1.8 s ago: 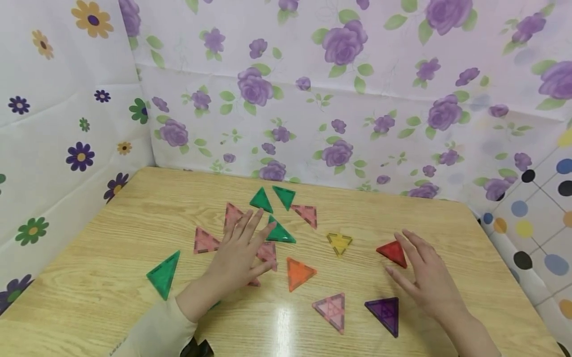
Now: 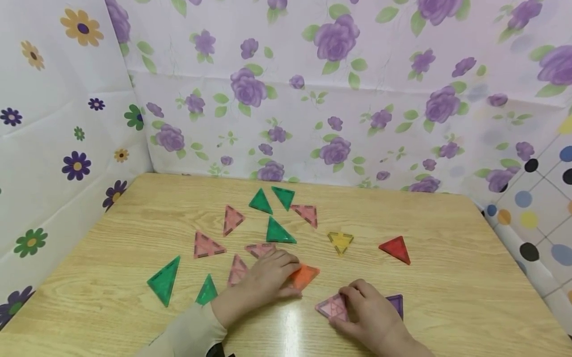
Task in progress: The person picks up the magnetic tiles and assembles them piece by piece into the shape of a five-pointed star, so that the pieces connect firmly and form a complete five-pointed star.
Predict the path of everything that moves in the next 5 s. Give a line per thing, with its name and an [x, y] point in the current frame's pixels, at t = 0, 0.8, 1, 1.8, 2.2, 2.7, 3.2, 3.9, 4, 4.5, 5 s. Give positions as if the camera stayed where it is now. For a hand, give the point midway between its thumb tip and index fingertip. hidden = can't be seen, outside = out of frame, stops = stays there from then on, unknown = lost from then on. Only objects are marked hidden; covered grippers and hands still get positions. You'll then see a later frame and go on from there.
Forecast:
orange triangle tile: [303, 276] [307, 282] [307, 283] [310, 286] [310, 287] [313, 289] [313, 290] [315, 289] [316, 289] [319, 283] [321, 281]
light pink equilateral triangle tile: [333, 308] [333, 299] [331, 297] [327, 293] [329, 292] [329, 292] [329, 292] [330, 295] stops
purple triangle tile: [394, 306] [394, 306] [394, 306] [394, 306] [394, 306] [394, 306] [382, 310] [376, 303] [376, 303] [362, 293] [347, 293]
left hand: [298, 276] [300, 285] [301, 286] [302, 289] [307, 287] [314, 289] stops
right hand: [330, 303] [327, 292] [326, 290] [325, 288] [344, 280] [374, 291] [378, 305] [371, 300] [370, 299] [358, 290] [348, 289]

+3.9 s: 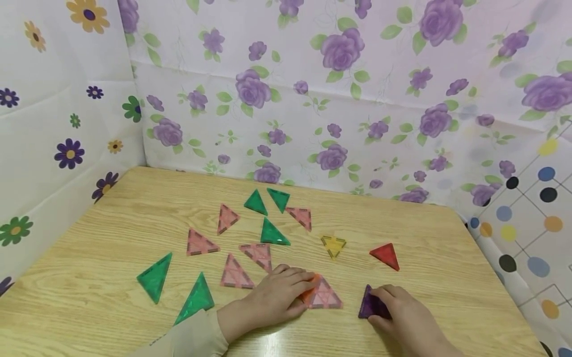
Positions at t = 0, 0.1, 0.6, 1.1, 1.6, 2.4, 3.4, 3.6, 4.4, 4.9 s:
orange triangle tile: [309, 291] [310, 290] [313, 285] [316, 283] [315, 282] [308, 277] stops
purple triangle tile: [372, 304] [371, 304] [357, 295] [341, 295] stops
red triangle tile: [386, 255] [386, 255] [386, 255] [386, 255] [386, 255] [385, 253] [383, 254] [380, 255] [363, 264] [349, 272]
left hand: [309, 290] [310, 290] [311, 289] [311, 291] [314, 292] [320, 301] stops
right hand: [363, 302] [362, 302] [351, 293] [341, 291] [336, 294] [367, 260] [372, 249] [370, 250] [353, 260] [340, 268]

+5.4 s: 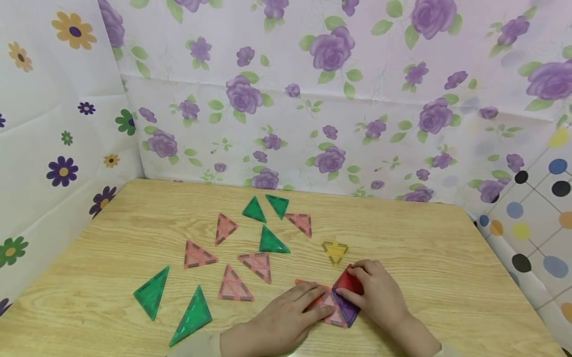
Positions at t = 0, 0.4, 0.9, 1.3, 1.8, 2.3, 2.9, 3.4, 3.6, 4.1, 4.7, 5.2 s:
orange triangle tile: [309, 287] [311, 287] [322, 300] [322, 300] [322, 300] [322, 300] [322, 300] [326, 301] stops
purple triangle tile: [347, 308] [349, 310] [358, 311] [358, 311] [358, 311] [358, 311] [358, 311] [358, 311] [358, 311] [360, 311] [360, 308] [359, 300]
yellow triangle tile: [335, 251] [335, 251] [335, 251] [337, 254] [337, 253] [329, 263] [327, 277] stops
left hand: [323, 311] [324, 310] [328, 276] [335, 257] [335, 256] [325, 263] [322, 274] [324, 280] [322, 289] [322, 301] stops

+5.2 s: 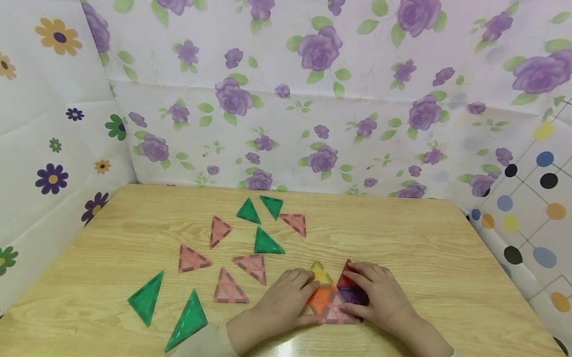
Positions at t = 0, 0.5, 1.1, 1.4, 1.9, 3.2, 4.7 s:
orange triangle tile: [321, 298] [329, 290] [341, 281] [346, 277] [344, 277] stops
light pink equilateral triangle tile: [338, 310] [344, 301] [356, 292] [360, 288] [361, 288] hidden [359, 288]
purple triangle tile: [353, 298] [360, 289] [371, 281] [376, 279] [378, 279] stops
red triangle tile: [348, 277] [354, 270] [365, 263] [371, 261] stops
yellow triangle tile: [320, 275] [327, 266] [338, 259] [343, 256] [341, 257] stops
left hand: [317, 297] [322, 289] [331, 280] [334, 276] [328, 273] [254, 267] [235, 287]
right hand: [336, 284] [343, 276] [356, 268] [360, 267] [361, 263] [315, 261] [251, 279]

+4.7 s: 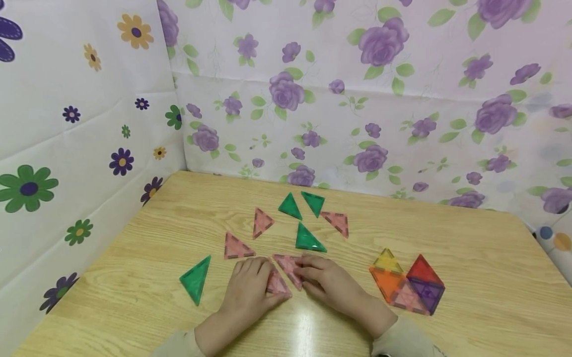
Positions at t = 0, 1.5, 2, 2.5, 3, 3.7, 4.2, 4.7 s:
large green triangle tile: [196, 279] hidden [197, 278] [197, 278] [204, 282] [214, 289] [220, 296] [239, 322]
large green triangle tile: [235, 306] [235, 306] [235, 306] [234, 307] [232, 302] [226, 299] [233, 302] [260, 325]
left hand: [278, 280] [236, 274] [211, 268] [202, 274] [209, 279] [220, 287] [228, 292] [244, 319]
right hand: [294, 275] [275, 274] [256, 283] [230, 298] [228, 297] [224, 293] [232, 295] [251, 314]

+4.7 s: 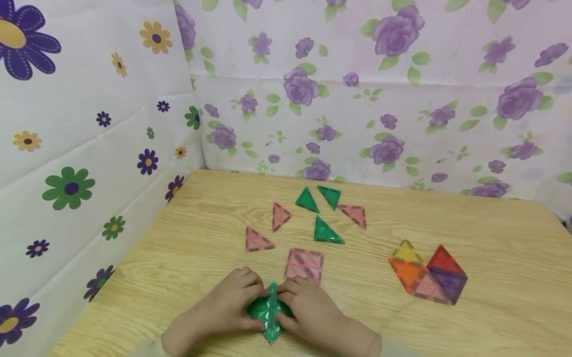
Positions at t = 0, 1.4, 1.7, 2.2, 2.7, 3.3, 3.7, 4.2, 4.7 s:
large green triangle tile: [262, 310] [296, 323] [303, 320] stops
large green triangle tile: [282, 313] [318, 328] [323, 330] stops
green right triangle tile: [325, 231] [327, 233] [327, 233] [329, 235] [334, 239] [337, 243] [339, 248] [344, 258] [346, 265]
pink right triangle tile: [356, 213] [356, 213] [353, 212] [347, 215] [346, 227] [346, 234] [350, 239] [357, 251] [362, 261]
left hand: [266, 308] [318, 232] [321, 229] [324, 232] [328, 236] [330, 239] [333, 245] [339, 254] [341, 258]
right hand: [273, 303] [349, 229] [350, 212] [345, 218] [345, 230] [342, 237] [345, 244] [351, 252] [355, 254]

